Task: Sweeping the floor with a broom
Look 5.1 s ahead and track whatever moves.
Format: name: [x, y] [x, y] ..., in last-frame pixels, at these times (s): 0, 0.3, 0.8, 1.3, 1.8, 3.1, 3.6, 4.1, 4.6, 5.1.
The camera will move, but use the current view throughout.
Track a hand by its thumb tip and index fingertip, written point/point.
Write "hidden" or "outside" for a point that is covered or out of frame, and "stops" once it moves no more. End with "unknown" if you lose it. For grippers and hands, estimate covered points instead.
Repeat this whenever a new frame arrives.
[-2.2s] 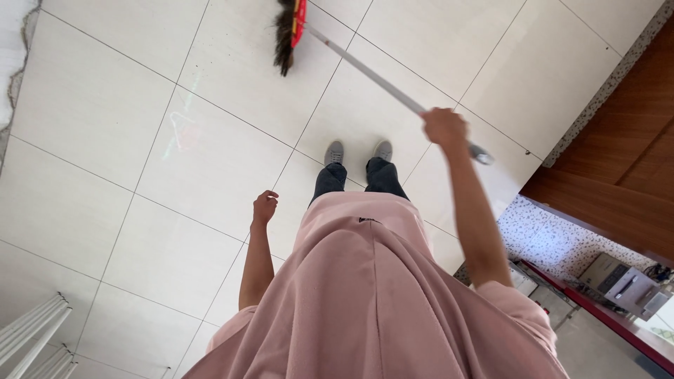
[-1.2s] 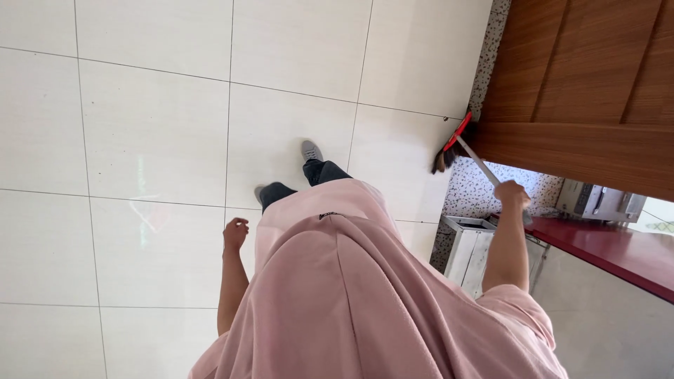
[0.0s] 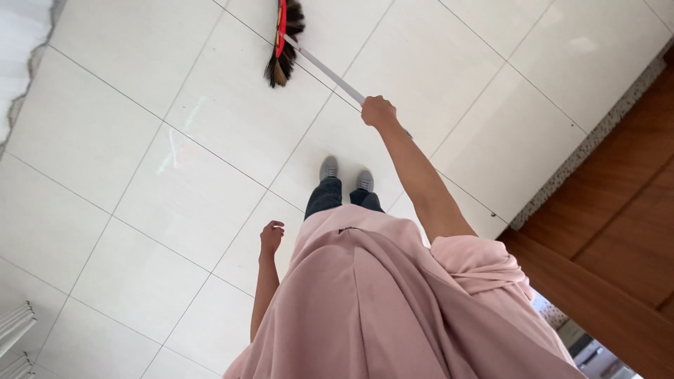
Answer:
broom with red head and gray handle: [321, 67] [356, 85] [507, 265] [514, 249] [588, 183] [456, 14] [655, 168] [624, 128] [575, 8] outside
left hand: [280, 229]/[284, 224] [271, 223]/[276, 222] [280, 151]/[287, 152] [307, 181]/[309, 184] [340, 155]/[343, 154] [344, 205]/[348, 203] [351, 135]/[358, 133] [339, 178]/[343, 177] [357, 152]/[362, 150] [349, 125]/[353, 122]
right hand: [363, 105]/[369, 109] [408, 126]/[422, 131] [536, 330]/[529, 342] [509, 278]/[505, 282] [587, 219]/[579, 223] [561, 46]/[572, 50] outside [624, 168]/[626, 168] [639, 50]/[638, 60] outside

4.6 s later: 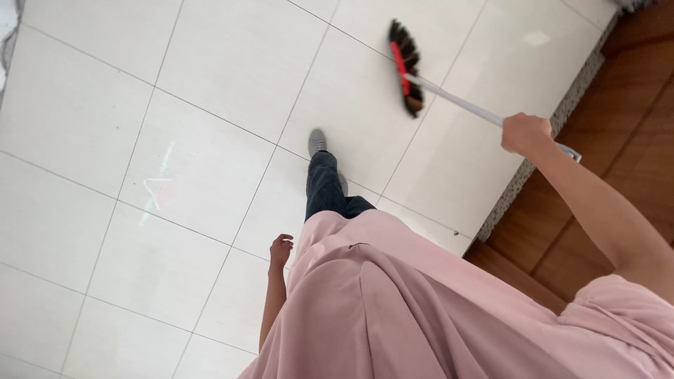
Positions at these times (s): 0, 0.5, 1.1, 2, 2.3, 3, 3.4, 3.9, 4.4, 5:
broom with red head and gray handle: [453, 99] [299, 22] [266, 4] [547, 147] [561, 113] outside outside outside [626, 60] [606, 65]
left hand: [288, 240]/[294, 235] [275, 218]/[279, 212] [263, 196]/[266, 192] [297, 162]/[299, 160] [296, 162]/[297, 161] [311, 172]/[314, 168] [308, 183]/[310, 180] [300, 168]/[303, 168] [326, 106]/[331, 105] [320, 119]/[322, 118]
right hand: [513, 138]/[515, 145] [349, 14]/[353, 13] [363, 43]/[369, 37] [562, 174]/[568, 176] [576, 141]/[581, 140] [523, 3]/[524, 9] outside outside outside [616, 84]/[610, 95]

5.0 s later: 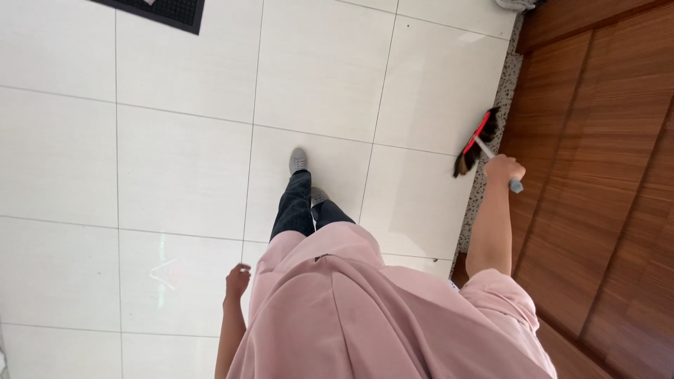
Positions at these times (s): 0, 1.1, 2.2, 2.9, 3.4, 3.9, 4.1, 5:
broom with red head and gray handle: [485, 148] [316, 90] [393, 88] [454, 146] [288, 115] [178, 83] [235, 63] [500, 76]
left hand: [248, 270]/[252, 264] [242, 240]/[247, 234] [225, 217]/[229, 211] [208, 243]/[214, 240] [244, 234]/[249, 228] [237, 244]/[241, 239] [238, 231]/[243, 227] [261, 154]/[268, 152]
right hand: [497, 167]/[497, 174] [371, 116]/[371, 118] [484, 112]/[503, 131] [505, 183]/[514, 188] [369, 133]/[379, 137] [250, 76]/[265, 73] [331, 60]/[354, 56] [517, 96]/[520, 102]

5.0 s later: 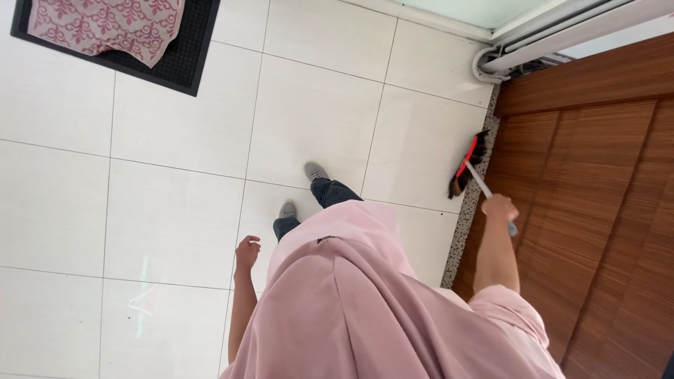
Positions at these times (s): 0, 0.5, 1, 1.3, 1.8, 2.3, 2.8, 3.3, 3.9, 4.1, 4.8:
broom with red head and gray handle: [478, 180] [473, 117] [462, 86] [455, 70] [411, 64] [338, 37] [302, 70] [303, 31] [275, 46] [256, 85] [296, 98]
left hand: [254, 243]/[261, 239] [270, 246]/[273, 242] [266, 253]/[270, 247] [262, 251]/[267, 245] [272, 246]/[278, 241] [274, 250]/[279, 243] [276, 252]/[279, 246] [270, 257]/[274, 250] [296, 268]/[297, 261] [294, 261]/[298, 254] [281, 259]/[285, 253]
right hand: [493, 203]/[496, 205] [482, 153]/[475, 154] [475, 112]/[469, 120] [467, 100]/[463, 107] [438, 108]/[436, 113] [370, 76]/[370, 75] [346, 95]/[347, 90] [374, 16]/[376, 23] [324, 66]/[324, 66] [307, 89]/[310, 93] [372, 86]/[382, 82]

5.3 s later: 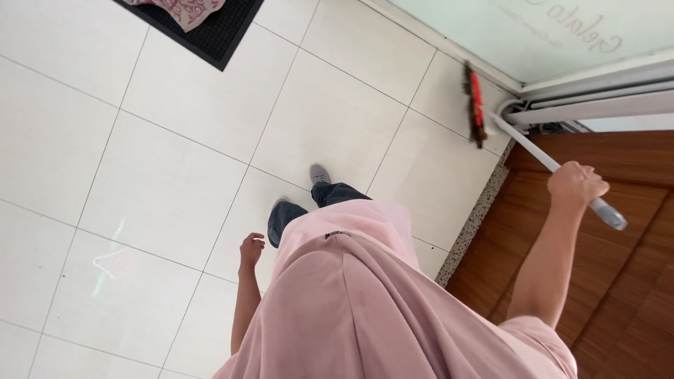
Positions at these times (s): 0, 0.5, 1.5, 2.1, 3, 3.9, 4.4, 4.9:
broom with red head and gray handle: [521, 140] [493, 115] [285, 124] [328, 107] [489, 165] [250, 134] [303, 130] [524, 191]
left hand: [257, 243]/[265, 237] [257, 260]/[264, 255] [272, 261]/[277, 254] [271, 272]/[279, 265] [270, 240]/[277, 235] [269, 247]/[275, 242] [263, 256]/[269, 250] [266, 218]/[272, 214]
right hand: [563, 180]/[568, 186] [511, 146]/[513, 156] [339, 128]/[343, 126] [420, 116]/[444, 127] [521, 199]/[524, 203] [310, 142]/[320, 141] [377, 139]/[393, 140] [569, 225]/[574, 250]

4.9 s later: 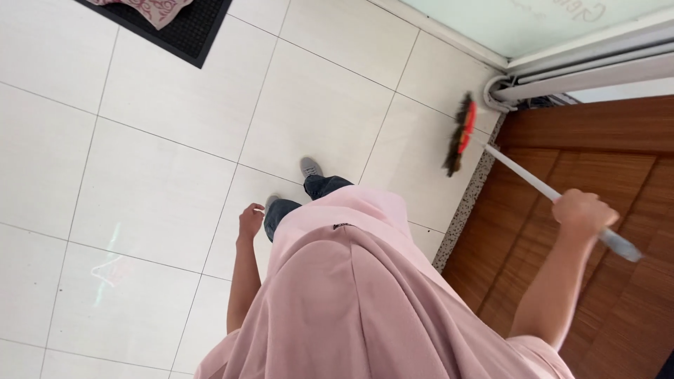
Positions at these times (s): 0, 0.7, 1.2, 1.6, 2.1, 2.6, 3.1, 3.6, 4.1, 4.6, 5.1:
broom with red head and gray handle: [518, 169] [472, 93] [392, 48] [332, 34] [239, 93] [214, 161] [414, 229] [464, 255] [445, 220] [310, 197] [187, 175]
left hand: [259, 215]/[265, 210] [262, 236]/[266, 232] [266, 236]/[272, 232] [263, 257]/[268, 251] [252, 285]/[256, 277] [231, 271]/[238, 263] [206, 245]/[216, 240] [202, 263]/[208, 257] [206, 266]/[211, 260] [210, 271]/[219, 264] [216, 305]/[221, 297]
right hand: [565, 200]/[571, 225] [497, 127]/[498, 134] [424, 72]/[426, 77] [369, 59]/[372, 63] [283, 102]/[286, 101] [278, 164]/[279, 167] [459, 300]/[475, 323] [475, 284]/[481, 283] [461, 268]/[465, 268] [371, 247]/[384, 252] [253, 191]/[272, 189]

